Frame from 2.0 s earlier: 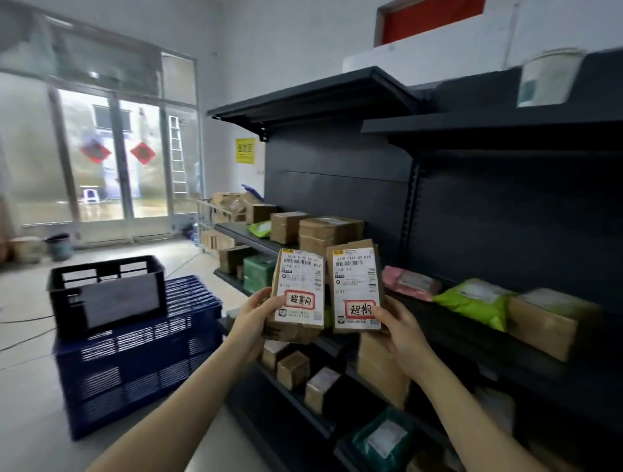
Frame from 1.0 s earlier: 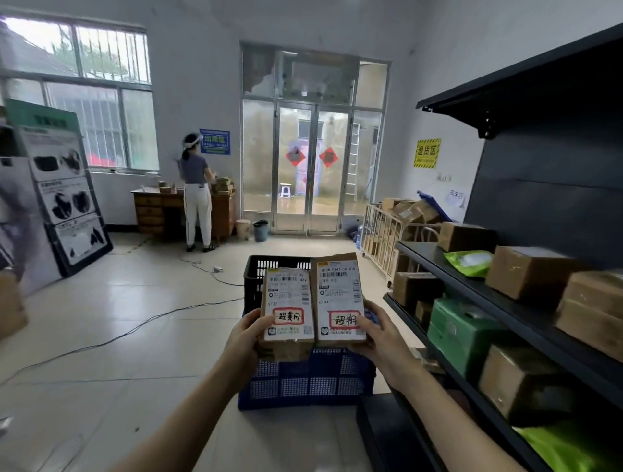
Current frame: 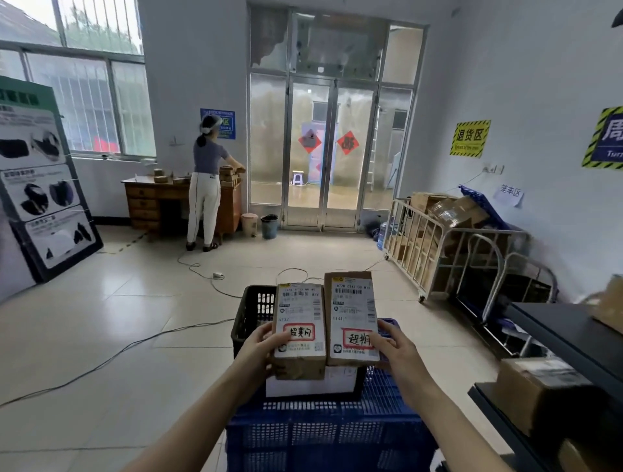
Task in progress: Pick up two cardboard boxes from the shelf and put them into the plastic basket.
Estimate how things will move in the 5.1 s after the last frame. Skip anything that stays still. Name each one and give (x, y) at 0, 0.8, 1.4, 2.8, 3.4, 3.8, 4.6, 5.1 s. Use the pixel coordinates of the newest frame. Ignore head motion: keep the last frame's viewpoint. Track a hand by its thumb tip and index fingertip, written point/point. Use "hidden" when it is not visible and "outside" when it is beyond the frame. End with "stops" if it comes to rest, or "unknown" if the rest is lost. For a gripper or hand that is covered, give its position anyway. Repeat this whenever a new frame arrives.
small cardboard box with red-bordered sticker: (299, 330) (309, 282) (311, 314) (317, 337) (315, 336) stops
taller cardboard box with red-bordered sticker: (350, 318) (336, 277) (334, 311) (336, 350) (333, 346) stops
left hand: (296, 336)/(285, 324) (305, 284)/(304, 280) (307, 317)/(307, 315) (311, 337)/(308, 329) (313, 340)/(310, 330) (315, 342)/(315, 325) (303, 349)/(301, 327) (311, 328)/(314, 310)
right hand: (368, 334)/(365, 323) (345, 280)/(345, 276) (341, 309)/(341, 308) (338, 351)/(343, 344) (336, 348)/(337, 340) (333, 348)/(330, 336) (332, 342)/(333, 331) (340, 321)/(346, 312)

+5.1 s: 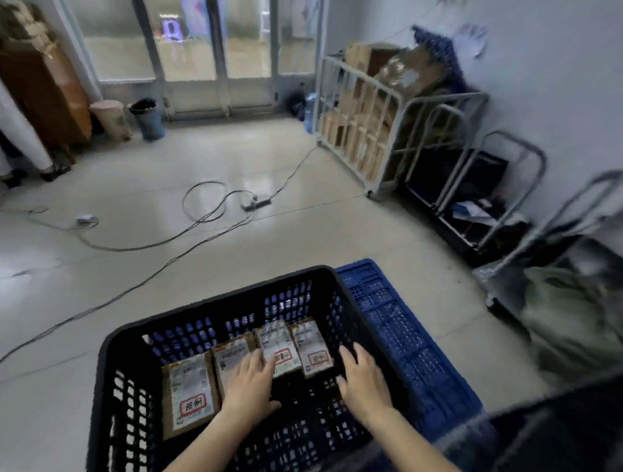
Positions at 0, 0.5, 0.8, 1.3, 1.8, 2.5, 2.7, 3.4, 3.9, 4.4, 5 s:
left hand: (282, 397)/(276, 345) outside/(482, 443) outside unknown
right hand: (338, 370)/(341, 338) outside unknown

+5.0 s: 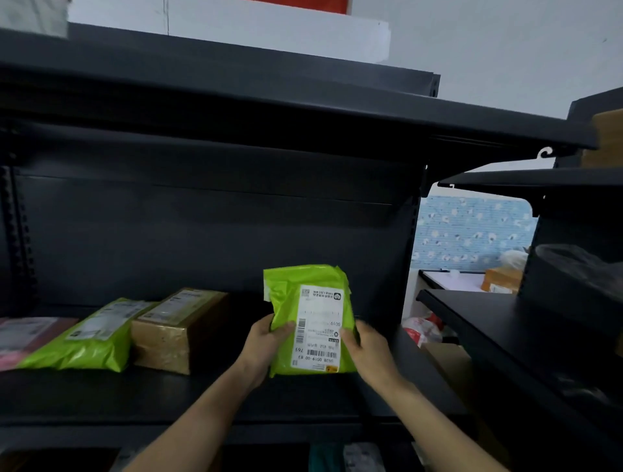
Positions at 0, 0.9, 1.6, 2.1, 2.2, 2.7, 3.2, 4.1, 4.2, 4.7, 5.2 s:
small lime green mailer bag: (309, 319) (291, 337) stops
long cardboard box with blue-bordered sticker: (197, 471) (197, 471) (197, 471) (197, 471) (197, 471) (197, 471) (197, 471) outside outside outside outside
left hand: (293, 325)/(296, 322) (310, 362)/(301, 337) outside/(321, 460) outside outside outside outside outside outside outside outside
right hand: (341, 330)/(345, 331) (364, 373)/(370, 355) outside outside outside outside outside/(221, 464) outside outside outside outside

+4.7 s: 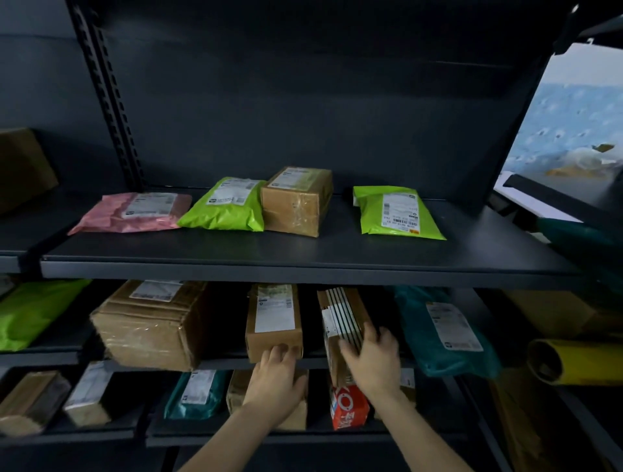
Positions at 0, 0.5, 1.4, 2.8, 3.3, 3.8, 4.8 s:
long cardboard box with blue-bordered sticker: (345, 333) (351, 333) (359, 334) (334, 354) (331, 346) (280, 352) (164, 360)
short cardboard box with large white label: (274, 321) (274, 321) (274, 321) (277, 333) (262, 334) stops
large taped cardboard box: (150, 323) (150, 323) (150, 323) (150, 323) (150, 323) (150, 323) (169, 325)
left hand: (306, 369)/(300, 337) (306, 373)/(299, 342) (328, 359)/(318, 329) (264, 355)/(239, 333) (241, 361)/(218, 338) (173, 356)/(157, 330) (114, 314)/(112, 310)
right hand: (343, 337)/(370, 319) (355, 345)/(368, 342) (363, 345)/(371, 358) (341, 379)/(352, 362) (340, 372)/(349, 353) (284, 383)/(306, 360) (156, 386)/(185, 373)

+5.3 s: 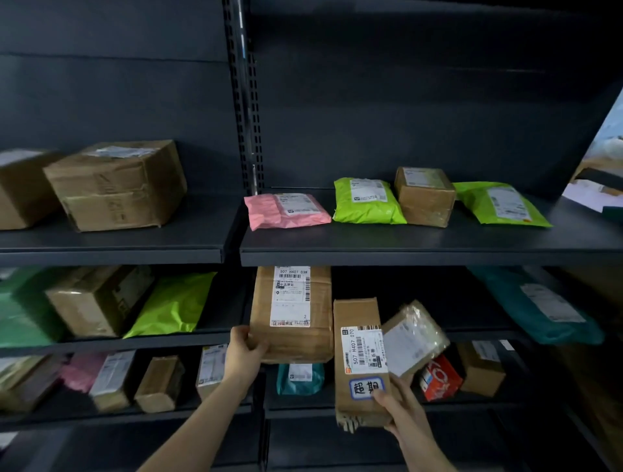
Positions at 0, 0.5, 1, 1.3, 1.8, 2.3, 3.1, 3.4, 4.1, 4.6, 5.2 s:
long cardboard box with blue-bordered sticker: (361, 361) (362, 341) (365, 331) (379, 344) (404, 399) outside outside outside outside (328, 425) (404, 326)
short cardboard box with large white label: (413, 341) hidden hidden hidden hidden outside outside outside outside (452, 459) (479, 323)
left hand: (266, 344)/(250, 332) (268, 323)/(251, 307) (278, 320)/(258, 299) (340, 352)/(321, 340) (400, 417)/(385, 396) outside outside outside outside (321, 446)/(308, 419) (407, 334)/(385, 331)
right hand: (369, 395)/(376, 373) (369, 370)/(375, 351) (373, 350)/(378, 337) (389, 373)/(391, 357) (422, 448)/(418, 421) outside outside outside outside (464, 457)/(498, 439) (470, 318)/(485, 327)

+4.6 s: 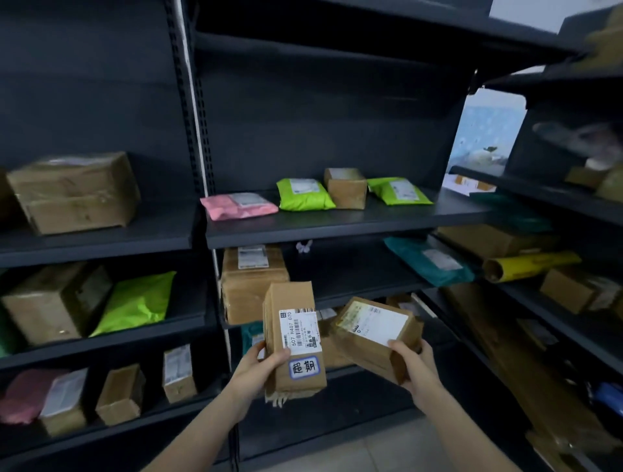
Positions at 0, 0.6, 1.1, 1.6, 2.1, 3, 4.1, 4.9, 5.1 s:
long cardboard box with blue-bordered sticker: (294, 340) (342, 279) (328, 278) (321, 279) (326, 276) (196, 365) outside (1, 357) (6, 360)
short cardboard box with large white label: (376, 337) (391, 269) (367, 262) (364, 254) (368, 248) (354, 269) hidden hidden hidden
long lime green mailer bag: (136, 302) (136, 302) (136, 302) (136, 302) (136, 302) (136, 302) (136, 302) (120, 295) (128, 299)
left hand: (291, 351)/(279, 342) (343, 281)/(329, 287) (330, 279)/(317, 286) (323, 279)/(307, 288) (330, 274)/(310, 284) (187, 380)/(189, 376) outside outside/(2, 366) outside/(6, 367)
right hand: (385, 343)/(407, 334) (387, 269)/(399, 278) (362, 268)/(373, 276) (350, 270)/(362, 255) (354, 271)/(367, 258) (271, 341)/(279, 321) (97, 313)/(114, 307) (132, 284)/(126, 286) (153, 301)/(142, 295)

